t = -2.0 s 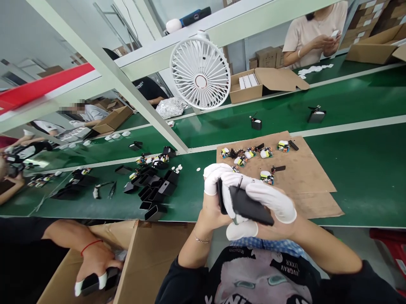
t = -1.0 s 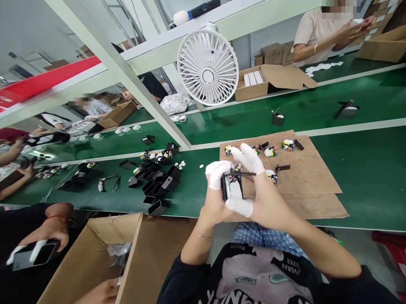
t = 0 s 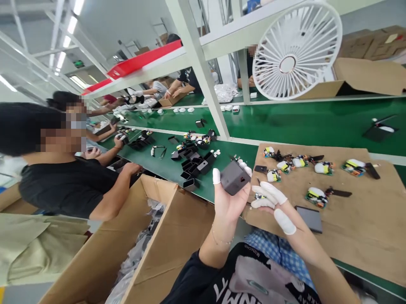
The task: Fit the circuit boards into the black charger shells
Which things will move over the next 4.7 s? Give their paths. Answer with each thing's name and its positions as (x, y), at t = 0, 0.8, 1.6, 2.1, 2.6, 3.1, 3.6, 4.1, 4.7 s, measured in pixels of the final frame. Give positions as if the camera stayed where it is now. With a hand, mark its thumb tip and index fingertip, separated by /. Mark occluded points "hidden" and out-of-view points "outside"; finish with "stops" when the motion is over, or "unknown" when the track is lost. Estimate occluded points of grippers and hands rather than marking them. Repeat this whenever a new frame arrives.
black charger shell with circuit board: (234, 178) (250, 200) (228, 189) (223, 185) (219, 183) (213, 184) (211, 185) (235, 195) (266, 197)
left hand: (216, 169)/(236, 161) (247, 209)/(224, 187) (235, 197)/(240, 185) (228, 191)/(231, 181) (224, 190)/(225, 184) (217, 189)/(218, 185) (219, 189)/(220, 184) (228, 183)/(234, 174) (257, 215)/(246, 186)
right hand: (273, 207)/(265, 184) (253, 204)/(252, 188) (274, 227)/(267, 215) unknown

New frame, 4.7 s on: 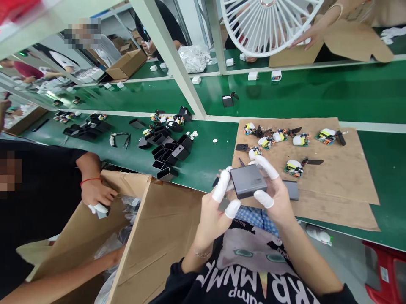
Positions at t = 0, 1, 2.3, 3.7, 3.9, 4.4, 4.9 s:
black charger shell with circuit board: (247, 181) (244, 191) (233, 191) (202, 152) (202, 155) (251, 170) (259, 124)
left hand: (238, 200)/(225, 172) (250, 193)/(248, 175) (241, 200)/(238, 182) (173, 203)/(170, 194) (178, 201)/(176, 192) (208, 194)/(204, 182) (216, 175)/(211, 165)
right hand: (251, 191)/(255, 160) (249, 184)/(240, 166) (239, 192)/(232, 187) (206, 157)/(200, 148) (205, 157)/(199, 148) (250, 152)/(228, 147) (266, 110)/(261, 107)

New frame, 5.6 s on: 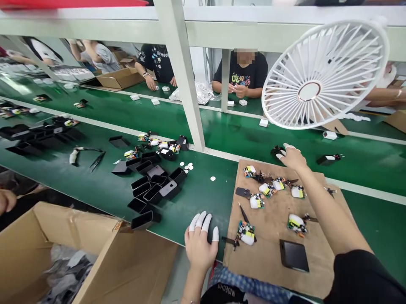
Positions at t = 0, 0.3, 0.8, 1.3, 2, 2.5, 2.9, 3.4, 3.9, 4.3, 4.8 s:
black charger shell with circuit board: (278, 153) outside stops
circuit board with black end cap: (279, 184) (279, 184) (275, 183) (317, 191) (313, 240) (301, 245) (303, 253) (277, 274) (310, 262) (308, 269) (346, 276)
black charger shell: hidden hidden hidden hidden hidden hidden hidden (186, 186) (180, 180) (232, 194) (343, 299)
left hand: (213, 228)/(210, 216) (214, 228)/(213, 217) (214, 228)/(213, 218) (234, 231)/(232, 214) (303, 242)/(295, 226) (299, 248)/(290, 231) (271, 238)/(282, 241) (267, 254)/(263, 249) (187, 184)/(184, 176) (227, 196)/(228, 197) (298, 295)/(288, 230)
right hand: (277, 155)/(283, 147) (269, 188)/(270, 181) (266, 180)/(265, 178) (326, 174)/(308, 170) (296, 211)/(287, 199) (306, 253)/(285, 226) (302, 242)/(281, 228) outside/(260, 258) (332, 269)/(304, 243) (331, 290)/(300, 239) (358, 267)/(323, 238)

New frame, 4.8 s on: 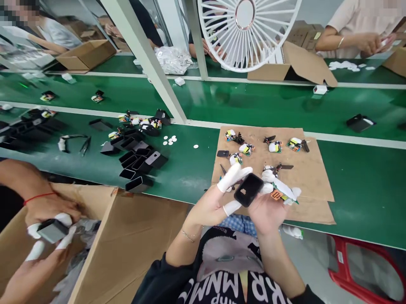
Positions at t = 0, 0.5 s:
black charger shell: (249, 189) (242, 184)
right hand: (292, 185)/(273, 171) (315, 203)/(281, 181)

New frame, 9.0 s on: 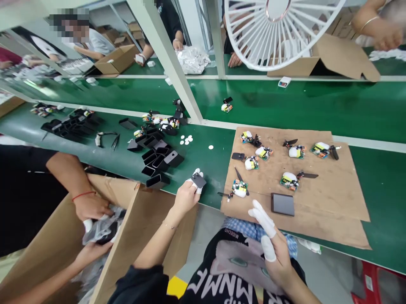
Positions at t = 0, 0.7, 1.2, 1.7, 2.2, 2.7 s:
black charger shell: (198, 181) (193, 163) (189, 133) (229, 177) (276, 216) (280, 213)
circuit board with black end cap: (227, 106) (227, 106) (245, 110) (270, 137) stops
left hand: (195, 187)/(199, 180) (189, 182)/(194, 183) (188, 131)/(196, 117) (218, 162)/(228, 137) (263, 229)/(254, 183) (264, 209)/(267, 186)
right hand: (261, 237)/(255, 213) (248, 118)/(247, 114) (248, 120)/(251, 116) (271, 168)/(264, 142) (272, 192)/(252, 187) (273, 204)/(259, 188)

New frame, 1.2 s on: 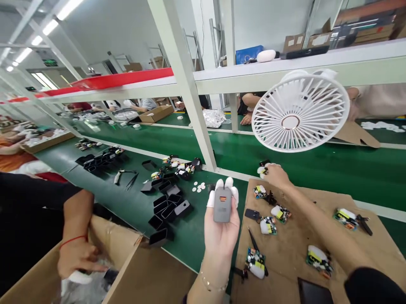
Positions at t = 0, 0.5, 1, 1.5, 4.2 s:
circuit board with black end cap: hidden hidden outside (308, 301) hidden
black charger shell: (222, 205) (272, 280) outside outside (359, 187)
circuit board with black end cap: (263, 169) (288, 195) (288, 195) (288, 195) (293, 303)
left hand: (213, 191)/(223, 178) (250, 243)/(256, 210) outside/(286, 270) outside/(298, 272) outside/(284, 271)
right hand: (263, 174)/(266, 170) (305, 255)/(290, 215) (306, 283)/(279, 269) outside/(287, 270) outside/(299, 278)

